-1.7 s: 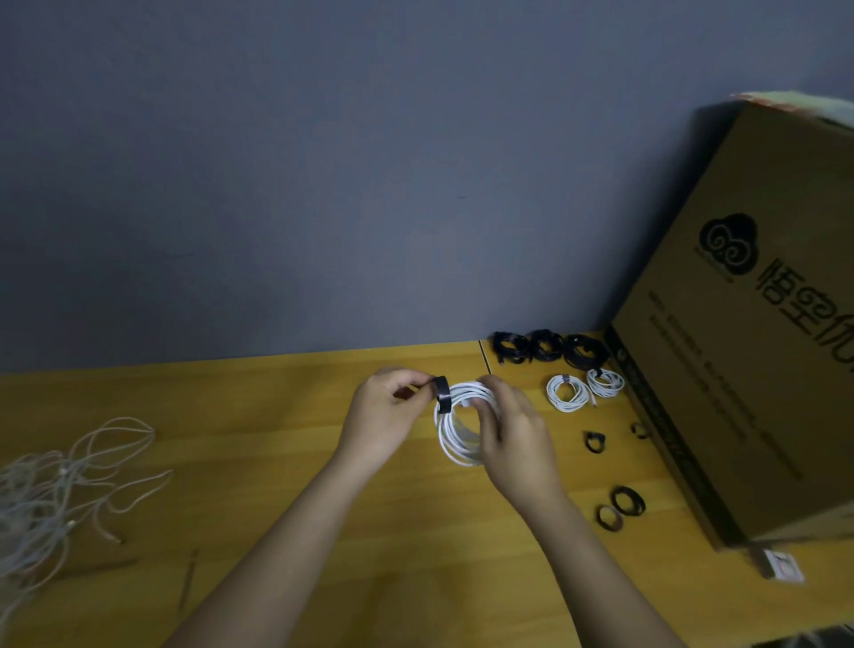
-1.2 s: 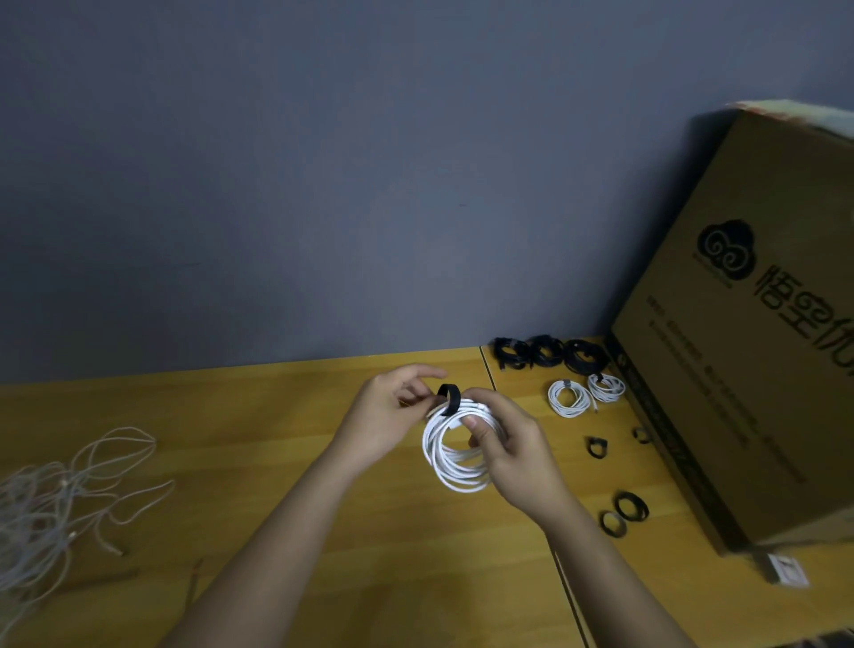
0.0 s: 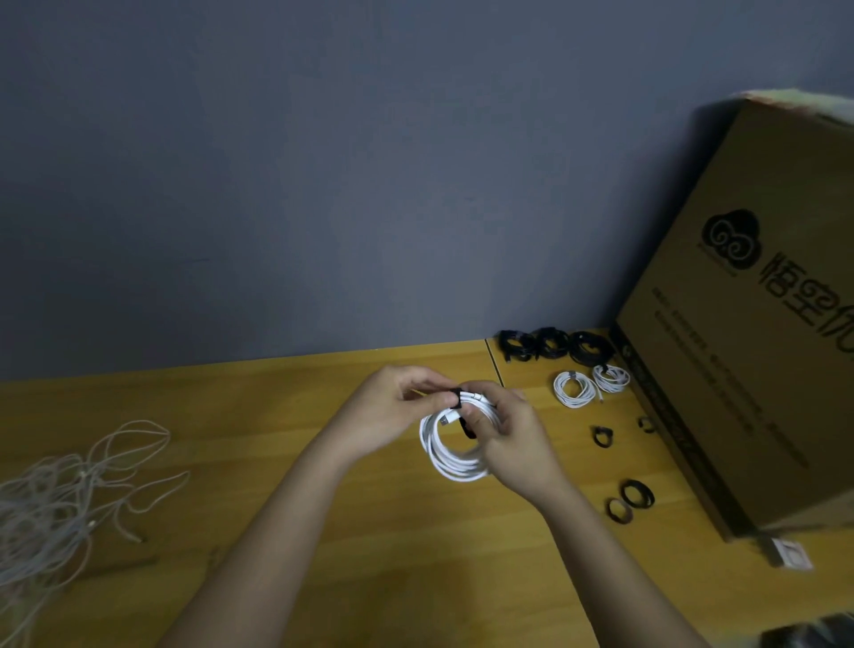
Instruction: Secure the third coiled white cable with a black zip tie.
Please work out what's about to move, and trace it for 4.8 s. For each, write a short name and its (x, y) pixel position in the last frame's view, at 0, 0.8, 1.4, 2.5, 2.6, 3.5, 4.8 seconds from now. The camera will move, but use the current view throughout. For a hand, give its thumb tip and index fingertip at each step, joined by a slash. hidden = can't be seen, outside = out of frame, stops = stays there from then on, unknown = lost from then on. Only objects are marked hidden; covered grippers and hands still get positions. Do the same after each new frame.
coiled white cable: (458, 437) (456, 450) (458, 436) (513, 460) (520, 461) (550, 454) (610, 451)
black cable tie: (458, 398) (453, 412) (436, 392) (532, 411) (544, 411) (612, 411) (684, 407)
left hand: (456, 397)/(464, 388) (456, 425)/(454, 415) (450, 406)/(444, 398) (516, 432)/(526, 415) (523, 434)/(538, 416) (565, 424)/(571, 408) (634, 420)/(639, 408)
right hand: (460, 402)/(450, 390) (452, 451)/(447, 401) (452, 415)/(470, 391) (527, 424)/(525, 423) (536, 424)/(532, 423) (582, 416)/(583, 412) (648, 430)/(637, 401)

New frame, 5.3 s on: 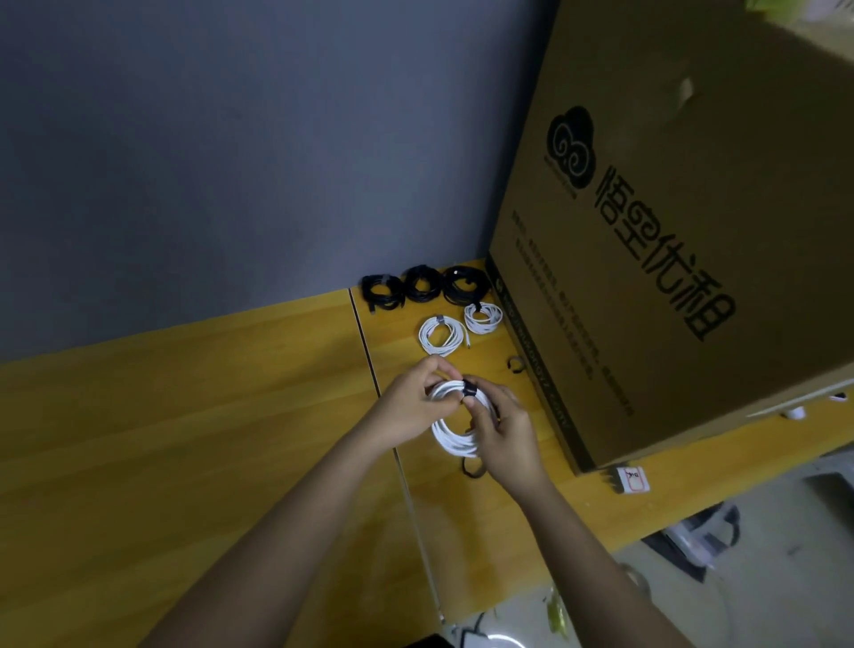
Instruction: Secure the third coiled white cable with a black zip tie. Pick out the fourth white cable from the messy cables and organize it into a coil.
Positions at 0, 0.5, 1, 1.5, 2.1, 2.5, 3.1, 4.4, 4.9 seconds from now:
coiled white cable: (460, 418) (485, 408) (503, 401) (409, 331) (391, 344) (402, 337) stops
black cable tie: (470, 387) (498, 381) (514, 382) (413, 305) (381, 320) (363, 339) (321, 383) hidden hidden
left hand: (465, 392)/(464, 379) (446, 383)/(441, 381) (429, 396)/(430, 399) (377, 372)/(380, 373) (316, 372)/(319, 373) (227, 388)/(229, 389) outside outside outside
right hand: (469, 398)/(463, 377) (498, 390)/(499, 383) (520, 392)/(522, 388) (418, 317)/(421, 306) (380, 352)/(390, 343) (348, 353)/(349, 342) outside outside outside

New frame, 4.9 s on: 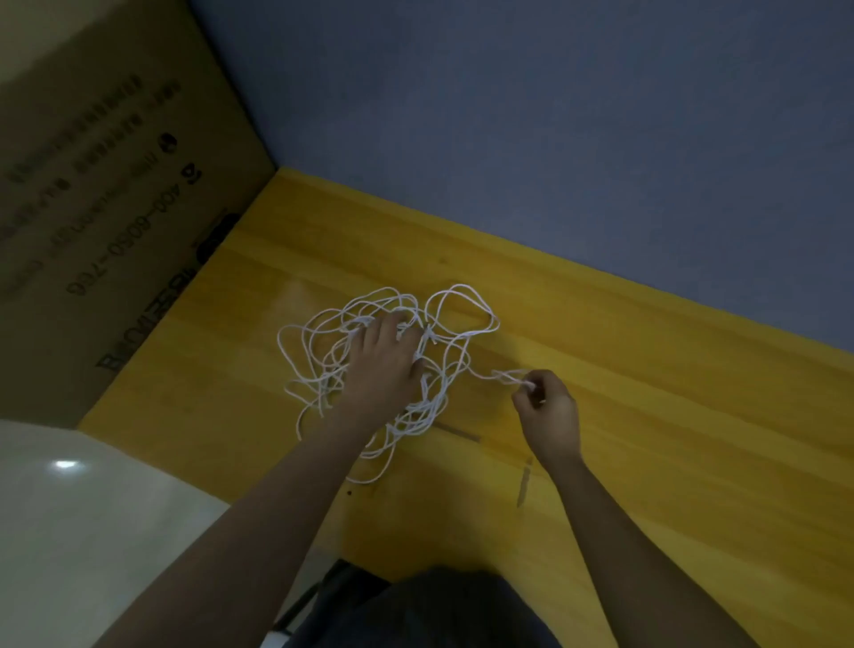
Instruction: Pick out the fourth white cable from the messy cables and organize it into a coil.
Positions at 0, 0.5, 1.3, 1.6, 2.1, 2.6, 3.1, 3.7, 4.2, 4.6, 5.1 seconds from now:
long loose white cable: (499, 375) (489, 351) (500, 416) (494, 476) (499, 471) (531, 494) (513, 423) (594, 417) (438, 443) (523, 470) (472, 435)
left hand: (427, 355)/(424, 324) (478, 355)/(478, 359) (479, 447)/(461, 436) (439, 503)/(430, 524) (423, 522)/(434, 554) (432, 511)/(438, 546) (398, 433)/(412, 479) (430, 541)/(444, 596) (442, 466)/(454, 464) (468, 526)/(466, 530) (402, 471)/(385, 485)
right hand: (521, 388)/(521, 385) (491, 383)/(492, 345) (503, 438)/(485, 451) (468, 516)/(484, 511) (483, 504)/(486, 488) (584, 568)/(538, 564) (576, 523)/(553, 531) (712, 570)/(699, 526) (437, 539)/(448, 518) (516, 515)/(533, 525) (527, 537)/(495, 537)

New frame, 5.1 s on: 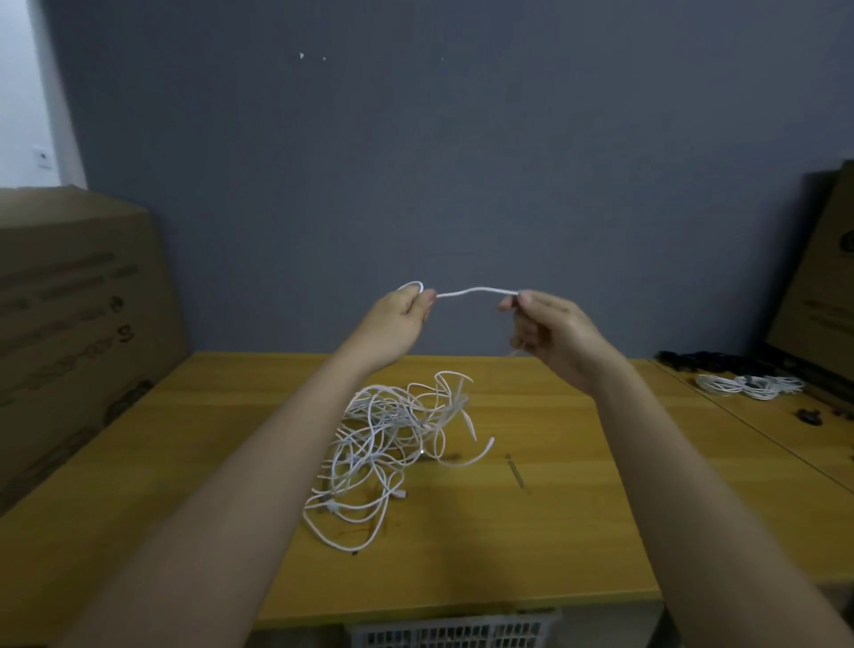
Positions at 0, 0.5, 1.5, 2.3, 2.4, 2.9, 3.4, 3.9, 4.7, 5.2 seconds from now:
long loose white cable: (456, 293) (465, 314) (425, 313) (454, 337) (453, 321) (415, 283) (396, 295) (428, 302) (404, 297) (452, 359)
left hand: (431, 289)/(422, 318) (471, 315)/(449, 347) (456, 317)/(453, 325) (464, 318)/(448, 354) (469, 302)/(440, 337) (400, 273)/(395, 300) (396, 284)/(396, 315) (423, 296)/(423, 333) (433, 291)/(432, 301) (483, 377)/(450, 379)
right hand: (513, 294)/(500, 307) (469, 305)/(460, 316) (450, 432)/(446, 438) (491, 346)/(484, 345) (488, 365)/(487, 371) (484, 248)/(476, 263) (471, 336)/(470, 352) (504, 288)/(494, 318) (436, 390)/(434, 385) (488, 394)/(493, 395)

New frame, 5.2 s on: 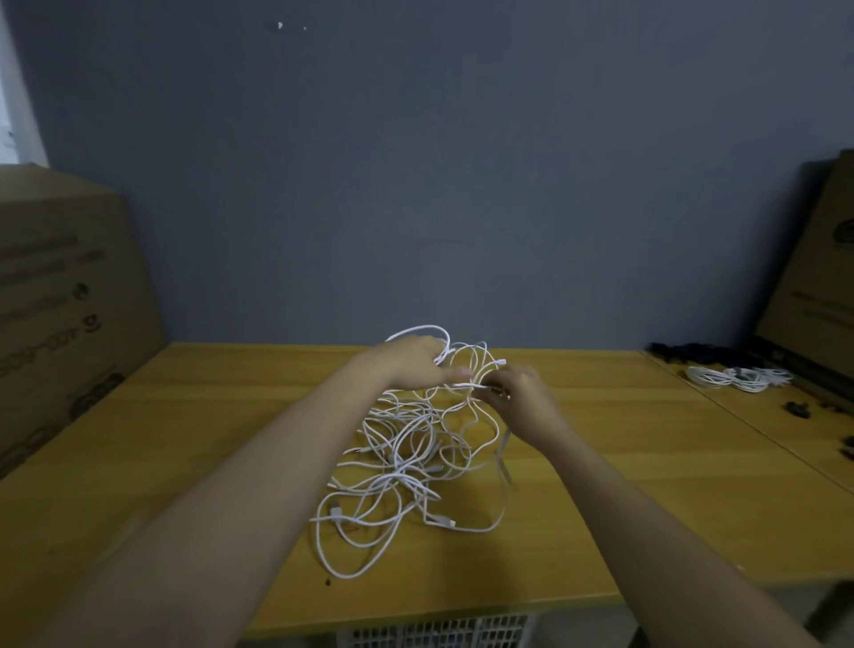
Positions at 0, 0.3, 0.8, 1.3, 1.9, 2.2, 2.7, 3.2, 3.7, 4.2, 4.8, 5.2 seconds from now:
long loose white cable: (439, 351) (453, 328) (401, 281) (401, 285) (435, 307) (428, 270) (386, 276) (387, 322) (415, 295) (409, 207) (370, 273) (413, 301)
left hand: (472, 371)/(437, 373) (463, 319)/(458, 349) (392, 265)/(403, 292) (404, 274)/(414, 302) (434, 284)/(415, 324) (418, 249)/(414, 279) (409, 274)/(410, 290) (414, 330)/(400, 331) (438, 295)/(417, 323) (435, 205)/(423, 235) (391, 270)/(376, 298) (408, 277)/(393, 318)
right hand: (477, 389)/(482, 389) (489, 363)/(491, 355) (523, 350)/(523, 348) (500, 368)/(497, 338) (477, 291)/(468, 319) (429, 332)/(433, 337) (402, 383)/(376, 364) (456, 335)/(451, 332) (464, 359)/(452, 354) (500, 204)/(482, 198) (445, 306)/(440, 325) (462, 263)/(461, 265)

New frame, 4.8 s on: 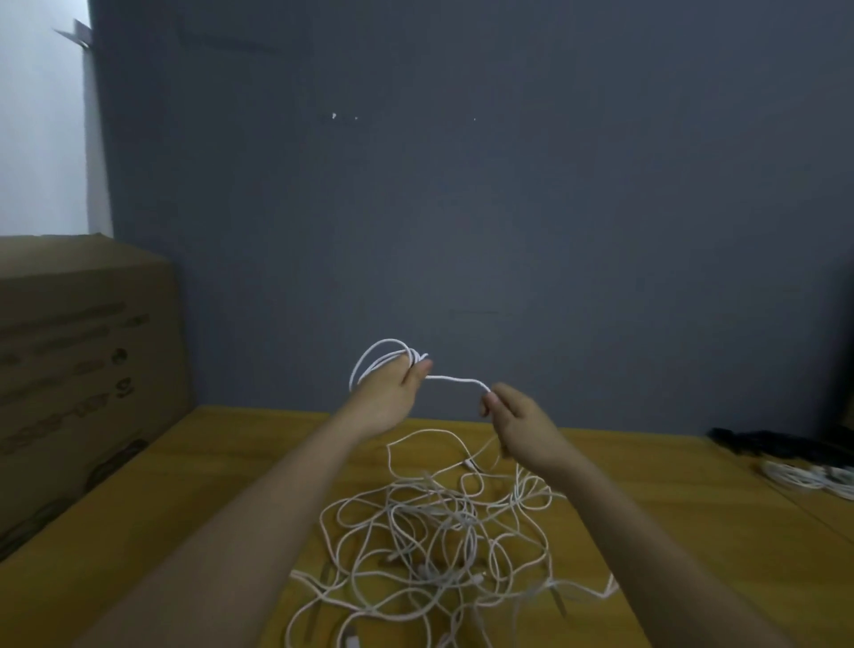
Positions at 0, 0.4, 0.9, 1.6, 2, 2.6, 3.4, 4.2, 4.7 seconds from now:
long loose white cable: (407, 357) (454, 393) (404, 361) (468, 407) (417, 317) (430, 338) (451, 392) (431, 381) (458, 358)
left hand: (430, 355)/(413, 385) (452, 369)/(434, 416) (424, 357)/(425, 372) (500, 431)/(471, 434) (439, 324)/(432, 350) (447, 332)/(443, 360) (477, 409)/(461, 421) (436, 366)/(424, 390) (462, 319)/(441, 356)
right hand: (488, 394)/(482, 416) (509, 350)/(507, 351) (418, 491)/(419, 488) (529, 406)/(562, 422) (550, 305)/(537, 305) (479, 399)/(479, 349) (509, 355)/(504, 337) (591, 466)/(557, 450) (496, 405)/(484, 421)

